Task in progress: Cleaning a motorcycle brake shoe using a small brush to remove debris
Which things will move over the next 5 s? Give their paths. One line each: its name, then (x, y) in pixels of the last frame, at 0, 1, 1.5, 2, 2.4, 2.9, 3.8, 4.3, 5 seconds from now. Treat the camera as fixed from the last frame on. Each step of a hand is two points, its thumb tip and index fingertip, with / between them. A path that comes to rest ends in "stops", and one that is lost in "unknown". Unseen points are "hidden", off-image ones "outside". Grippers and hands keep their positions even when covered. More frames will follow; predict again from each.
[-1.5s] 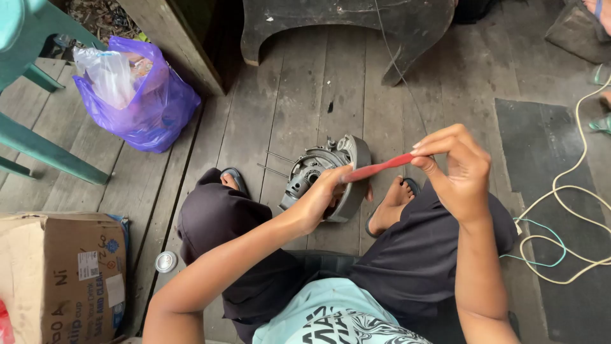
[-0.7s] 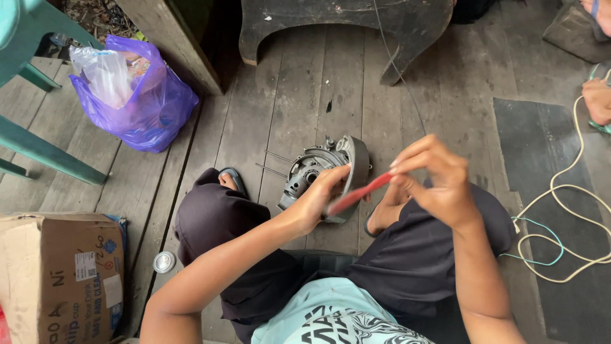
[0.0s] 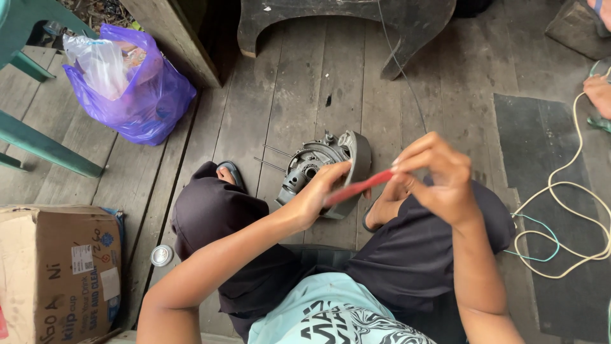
curved grey brake shoe: (355, 174) (356, 172) (359, 171) (358, 171) (355, 170) (348, 152) (347, 157) (375, 129) (389, 130)
small red brush: (368, 183) (389, 167) (371, 191) (388, 172) (399, 151) (357, 134) (351, 162) (381, 136) (396, 136)
left hand: (357, 160)/(365, 179) (365, 155)/(363, 167) (355, 162)/(354, 178) (354, 160)/(354, 177) (358, 155)/(363, 173) (346, 148)/(374, 146) (338, 145)/(361, 159) (361, 116)/(388, 126) (375, 118)/(398, 122)
right hand: (389, 173)/(395, 172) (397, 159)/(410, 152) (378, 184)/(391, 177) (398, 164)/(412, 165) (406, 146)/(421, 152) (370, 159)/(367, 152) unknown

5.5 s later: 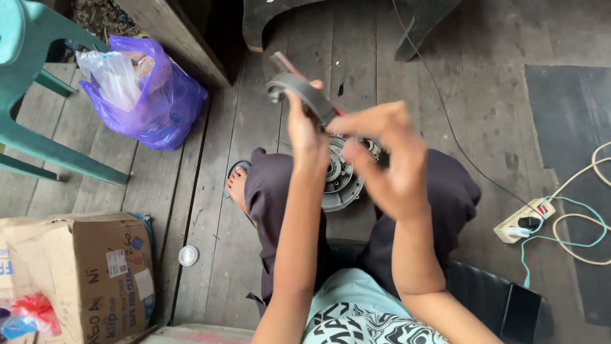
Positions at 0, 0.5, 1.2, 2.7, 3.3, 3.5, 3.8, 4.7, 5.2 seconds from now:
curved grey brake shoe: (308, 97) (308, 155) (304, 137) (315, 116) (325, 118) (327, 126) (333, 134) (316, 159) (314, 152)
small red brush: (313, 90) (321, 141) (360, 80) (362, 100) (371, 125) (396, 115) (387, 129) (372, 137) (366, 148)
left hand: (285, 90)/(319, 87) (295, 140)/(324, 158) (298, 129)/(326, 144) (314, 96)/(349, 106) (318, 103)/(353, 125) (321, 107)/(360, 135) (326, 122)/(365, 141) (313, 143)/(348, 172) (311, 142)/(345, 165)
right hand: (342, 154)/(337, 137) (323, 179)/(325, 174) (373, 90)/(358, 100) (367, 101)/(375, 70) (376, 125)/(386, 93) (399, 116)/(415, 86) (391, 126)/(411, 95) (372, 135)/(390, 112) (368, 145)/(386, 123)

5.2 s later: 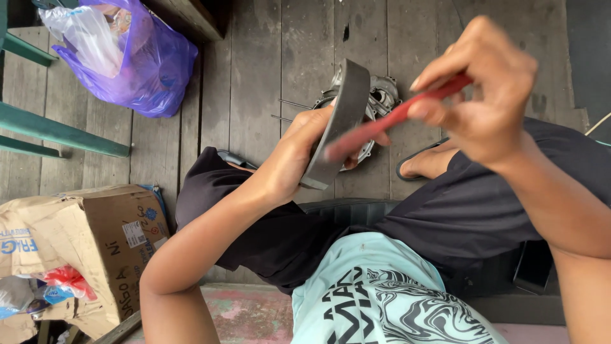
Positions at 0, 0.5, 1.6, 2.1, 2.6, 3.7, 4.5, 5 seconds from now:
curved grey brake shoe: (343, 122) (355, 116) (348, 146) (346, 148) (354, 150) stops
small red brush: (399, 115) (389, 130) (396, 125) (396, 129) (389, 151) (389, 145) (384, 146) (399, 123)
left hand: (341, 112)/(377, 135) (354, 129)/(384, 134) (351, 133)/(386, 150) (345, 134)/(381, 153) (352, 144)/(377, 168) (354, 145)/(386, 162) (357, 146)/(390, 156) (353, 141)/(386, 159)
right hand: (403, 112)/(423, 84) (397, 119)/(423, 85) (402, 115)/(428, 93) (408, 123)/(432, 104) (401, 143)/(424, 122) (398, 132)/(417, 110) (392, 133)/(411, 112) (408, 110)/(412, 81)

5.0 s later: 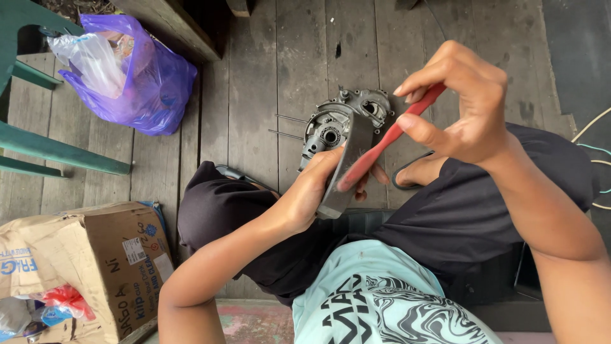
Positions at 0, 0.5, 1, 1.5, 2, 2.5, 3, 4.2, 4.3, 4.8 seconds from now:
curved grey brake shoe: (349, 164) (350, 165) (355, 162) (357, 161) (359, 164) (355, 163) (361, 162) stops
small red brush: (391, 135) (385, 140) (384, 160) (381, 180) (393, 155) (399, 130) (393, 135) (387, 145) (382, 157) (379, 140)
left hand: (347, 153)/(381, 169) (349, 148)/(383, 164) (352, 153)/(384, 177) (353, 147)/(373, 177) (355, 146)/(387, 175) (354, 149)/(379, 173) (355, 142)/(383, 178) stops
right hand: (399, 122)/(401, 95) (393, 126)/(397, 105) (394, 137)/(397, 120) (390, 142)/(394, 135) (389, 122)/(396, 110) (391, 96)/(397, 84) (395, 96)/(393, 87) (384, 103)/(381, 90) (381, 110)/(377, 99) (377, 103)/(372, 86)

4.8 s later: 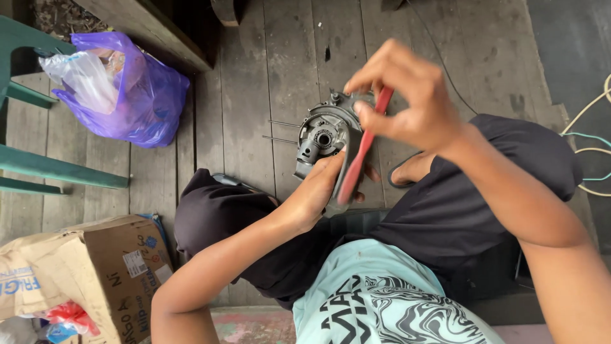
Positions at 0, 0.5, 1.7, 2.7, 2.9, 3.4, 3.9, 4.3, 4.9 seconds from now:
curved grey brake shoe: (349, 162) (349, 166) (349, 166) (354, 169) (355, 170) (349, 171) (353, 171) (353, 166) (348, 175)
small red brush: (366, 143) (376, 130) (373, 137) (385, 123) (370, 166) (375, 140) (375, 139) (376, 153) (377, 125)
right hand: (361, 107)/(354, 91) (366, 102)/(362, 80) (361, 109)/(359, 89) (372, 96)/(375, 72) (358, 125)/(354, 106) (365, 108)/(365, 89) (362, 111)/(361, 93) (363, 123)/(363, 101) (364, 104)/(367, 72)

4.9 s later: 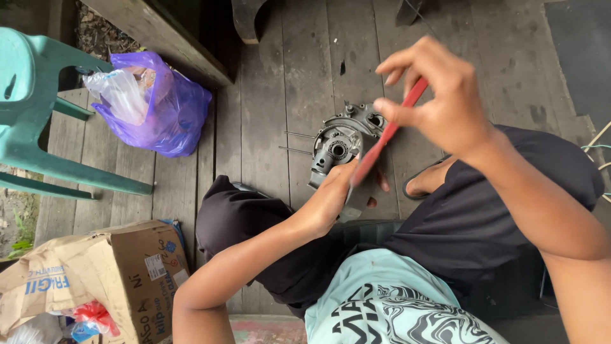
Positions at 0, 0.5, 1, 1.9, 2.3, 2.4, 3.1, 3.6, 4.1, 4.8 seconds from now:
small red brush: (390, 131) (383, 150) (381, 152) (387, 125) (387, 132) (377, 162) (382, 137) (375, 158) (383, 135) (388, 132)
right hand: (377, 111)/(380, 80) (375, 125)/(373, 90) (372, 125)/(371, 89) (377, 107)/(380, 68) (373, 115)/(372, 74) (361, 138)/(358, 101) (369, 114)/(370, 81) (363, 128)/(362, 98) (369, 113)/(374, 78) (375, 108)/(378, 76)

